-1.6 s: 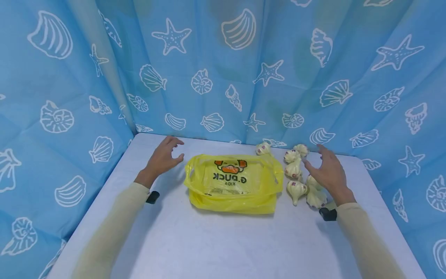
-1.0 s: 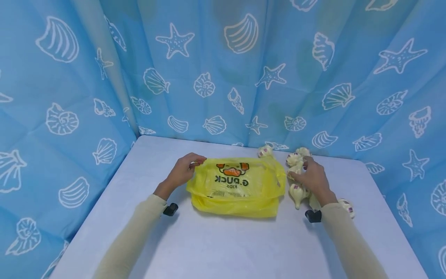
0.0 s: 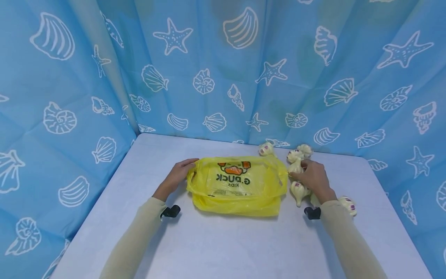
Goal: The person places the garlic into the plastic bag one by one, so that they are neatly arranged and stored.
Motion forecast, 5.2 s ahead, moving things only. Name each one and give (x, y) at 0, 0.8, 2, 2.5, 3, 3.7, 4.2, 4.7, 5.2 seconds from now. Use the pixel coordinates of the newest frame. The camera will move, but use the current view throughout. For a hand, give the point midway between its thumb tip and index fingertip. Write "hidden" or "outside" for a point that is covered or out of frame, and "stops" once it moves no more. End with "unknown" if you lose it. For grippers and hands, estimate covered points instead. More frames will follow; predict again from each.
white garlic bulb: (295, 168) (296, 168) (295, 160) (278, 150) (243, 150) (217, 166) stops
right hand: (295, 169) (295, 168) (296, 161) (277, 150) (244, 149) (218, 167) (218, 164) stops

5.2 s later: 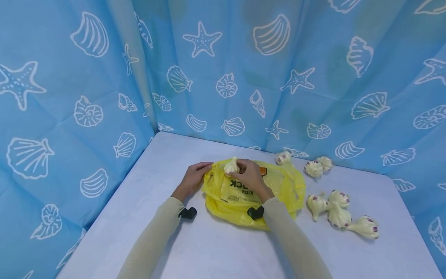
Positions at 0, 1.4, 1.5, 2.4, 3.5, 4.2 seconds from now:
right hand: (234, 166) (234, 167) (234, 167) (237, 165) (287, 164) (339, 197)

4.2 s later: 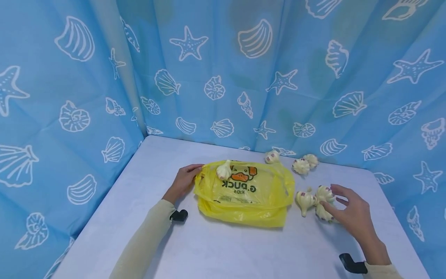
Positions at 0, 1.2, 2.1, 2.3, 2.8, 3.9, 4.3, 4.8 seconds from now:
white garlic bulb: (325, 211) (326, 208) (325, 200) (324, 196) (304, 179) (247, 167) (240, 171) (239, 172)
right hand: (325, 192) (326, 208) (326, 201) (324, 196) (305, 178) (249, 166) (242, 169) (240, 170)

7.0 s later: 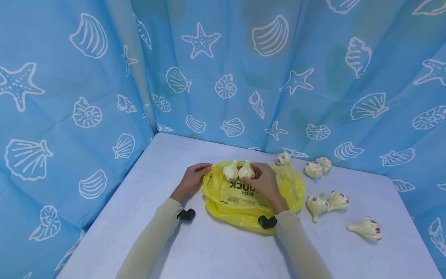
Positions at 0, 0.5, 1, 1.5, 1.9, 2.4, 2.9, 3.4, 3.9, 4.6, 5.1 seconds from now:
white garlic bulb: (368, 229) (368, 229) (368, 229) (368, 229) (368, 229) (370, 232) (366, 229) (363, 224) (361, 223) (356, 220) (353, 216)
right hand: (248, 170) (255, 164) (281, 163) (318, 175) (349, 204) (365, 231) (359, 229) (360, 220) (359, 219) (359, 218) (353, 212)

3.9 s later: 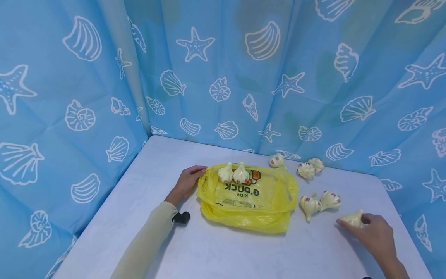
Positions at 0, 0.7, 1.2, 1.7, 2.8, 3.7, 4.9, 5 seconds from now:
white garlic bulb: (352, 221) (347, 218) (344, 214) (348, 208) (295, 176) (260, 175) (257, 177) (257, 177)
right hand: (350, 217) (350, 217) (344, 211) (349, 206) (295, 173) (260, 171) (257, 176) (257, 176)

